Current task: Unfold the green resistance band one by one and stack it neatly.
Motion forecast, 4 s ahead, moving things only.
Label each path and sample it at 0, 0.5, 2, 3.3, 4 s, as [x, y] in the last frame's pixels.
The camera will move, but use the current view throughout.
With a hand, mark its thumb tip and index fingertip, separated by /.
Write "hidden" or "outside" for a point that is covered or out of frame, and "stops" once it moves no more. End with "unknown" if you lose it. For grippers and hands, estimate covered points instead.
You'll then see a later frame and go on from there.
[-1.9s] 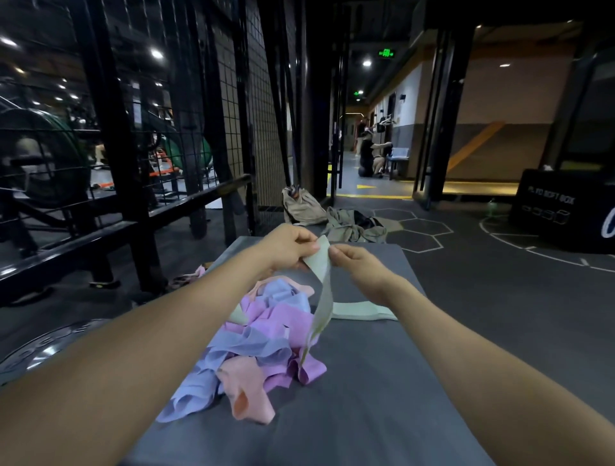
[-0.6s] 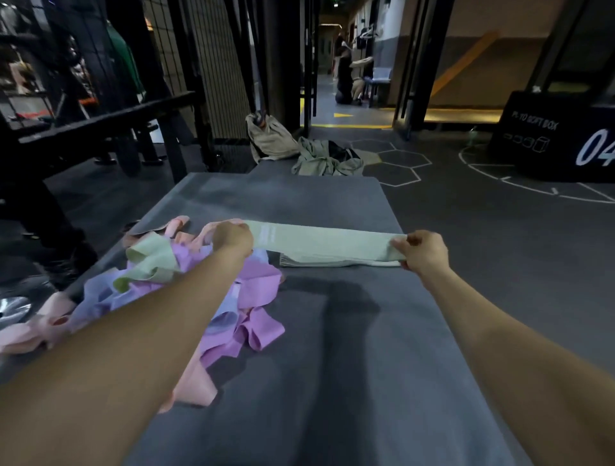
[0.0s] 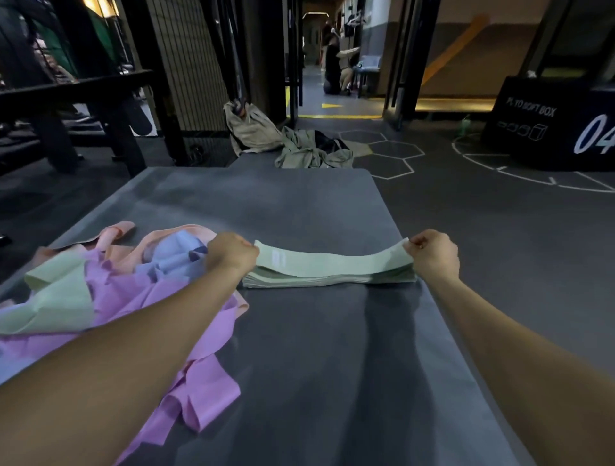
light green resistance band: [332, 265] [326, 266] [318, 267] [308, 274] [308, 274]
light green resistance band: [53, 296] [53, 296] [53, 296] [55, 308] outside
tangled pile of pink, purple and blue bands: [135, 307] [135, 307] [135, 307] [118, 354] [122, 341]
left hand: [247, 246]/[247, 250] [246, 256]/[249, 256] [271, 252]/[275, 232] [64, 284]/[77, 274] outside
right hand: [409, 240]/[410, 245] [402, 247]/[410, 249] [308, 278]/[316, 241] [91, 279]/[91, 284] outside

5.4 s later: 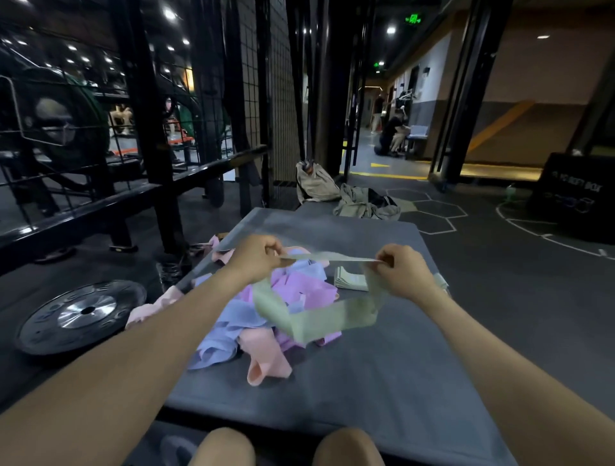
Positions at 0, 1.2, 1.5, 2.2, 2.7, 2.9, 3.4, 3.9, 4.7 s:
light green resistance band: [322, 315] [333, 306] [354, 312] [391, 260] [390, 279] [389, 281] [387, 283] [380, 283] [387, 284]
left hand: [293, 261]/[285, 259] [265, 283]/[272, 280] [291, 270]/[297, 271] [342, 239]/[340, 246] [347, 259]/[340, 251] [339, 264]/[339, 258] [336, 273]/[338, 264] [355, 287]/[354, 261] [381, 290]/[382, 258]
right hand: [373, 263]/[375, 267] [398, 300]/[395, 298] [423, 298]/[418, 290] [455, 276]/[451, 277] [445, 275]/[444, 270] [444, 277]/[443, 273] [447, 278]/[438, 276] [384, 288]/[386, 263] [407, 297]/[406, 269]

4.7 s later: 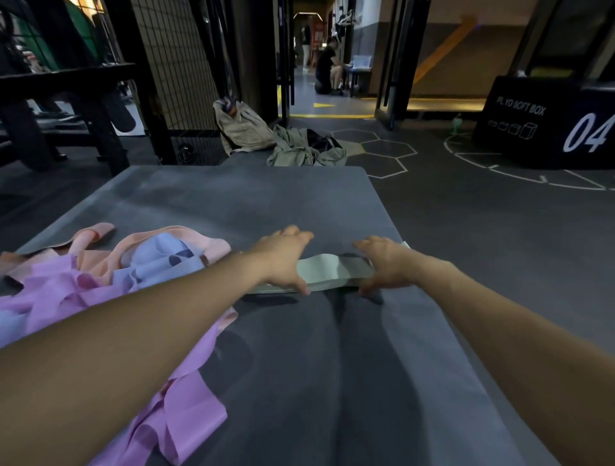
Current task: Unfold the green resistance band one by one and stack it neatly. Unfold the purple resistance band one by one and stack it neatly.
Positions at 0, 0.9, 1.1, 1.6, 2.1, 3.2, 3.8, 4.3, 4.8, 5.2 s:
light green resistance band: [325, 268] [306, 273] [300, 273] [325, 271] stops
tangled pile of pink, purple and blue bands: [111, 307] [111, 307] [111, 307] [97, 358] [43, 369] [60, 375] [64, 380] [16, 395] outside outside
left hand: [311, 289]/[312, 231] [259, 279]/[279, 269] [254, 287]/[276, 272] [71, 326]/[93, 306] outside outside outside outside outside unknown
right hand: [355, 292]/[352, 241] [313, 277]/[309, 265] [320, 275]/[306, 264] [132, 350]/[184, 303] [65, 381]/[43, 385] outside/[25, 279] [98, 304]/[75, 305] outside/[3, 273] outside outside

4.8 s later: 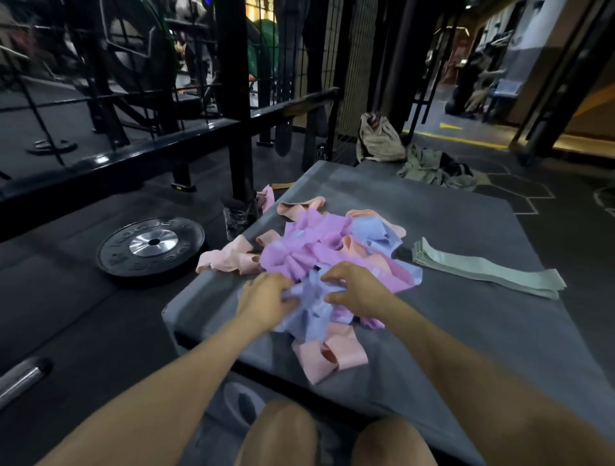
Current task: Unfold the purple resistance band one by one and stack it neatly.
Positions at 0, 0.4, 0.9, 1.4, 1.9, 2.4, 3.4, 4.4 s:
lavender-blue resistance band: [310, 300] [332, 218] [434, 240] [451, 303] [481, 311] [479, 332] [499, 337] [488, 356]
left hand: [302, 299]/[289, 300] [336, 182]/[334, 178] [438, 141]/[426, 152] [406, 232]/[421, 238] [414, 264]/[416, 266] [436, 286]/[431, 270] [436, 306]/[430, 292] [423, 325]/[416, 316]
right hand: [325, 294]/[322, 275] [317, 240]/[327, 228] [488, 200]/[490, 191] [522, 368]/[525, 368] [580, 345]/[580, 342] [561, 338]/[554, 331] [590, 339]/[587, 344] [570, 365]/[574, 367]

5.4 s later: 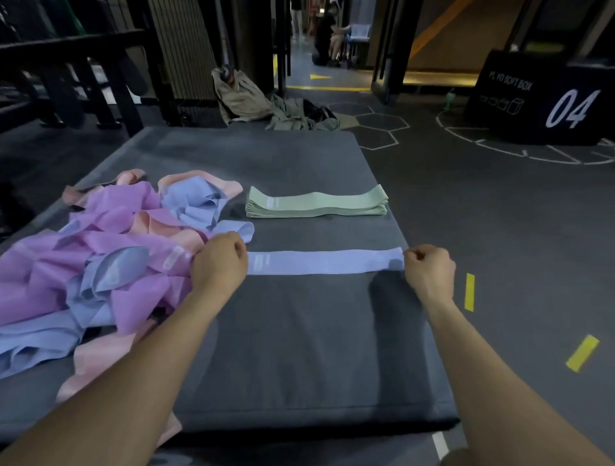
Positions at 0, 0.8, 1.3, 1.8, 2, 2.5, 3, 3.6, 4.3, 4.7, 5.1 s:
lavender-blue resistance band: [325, 261] [312, 264] stops
lavender-blue resistance band: [108, 279] [108, 279] [108, 279] [85, 287] [83, 286] [23, 269] outside hidden [178, 188] [296, 232] [323, 245]
left hand: [232, 249]/[241, 250] [233, 242]/[236, 227] [178, 259]/[169, 240] [76, 292]/[58, 254] [72, 291]/[22, 280] [34, 207]/[29, 240] outside outside [77, 104]/[70, 95] [188, 197]/[183, 195] [240, 226]/[242, 226]
right hand: [420, 257]/[407, 254] [372, 242]/[365, 230] [226, 237]/[227, 222] [149, 249]/[148, 255] [151, 243]/[155, 239] [63, 274]/[47, 231] outside outside [274, 243]/[288, 237] [371, 254]/[377, 247] [393, 252]/[390, 241]

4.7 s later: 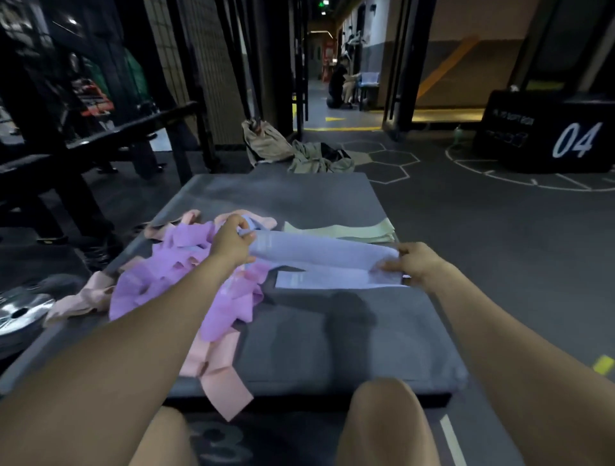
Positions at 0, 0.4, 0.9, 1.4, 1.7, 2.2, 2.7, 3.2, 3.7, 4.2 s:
lavender-blue resistance band: [325, 254] [342, 264] [345, 272] [345, 275] [345, 275] [345, 273] [347, 271] [347, 256] [340, 254] [340, 254]
left hand: [249, 232]/[248, 230] [281, 251]/[282, 251] [280, 271]/[281, 269] [277, 267]/[273, 265] [278, 270]/[274, 270] [277, 272]/[270, 271] [277, 267]/[271, 268] [280, 257]/[280, 261] [270, 252]/[274, 253] [253, 311]/[244, 276]
right hand: [378, 271]/[383, 265] [397, 270]/[395, 262] [399, 271]/[403, 275] [411, 268]/[410, 267] [412, 267]/[410, 266] [411, 273]/[417, 277] [410, 270]/[420, 271] [409, 260]/[410, 266] [392, 246]/[391, 244] [274, 263]/[264, 244]

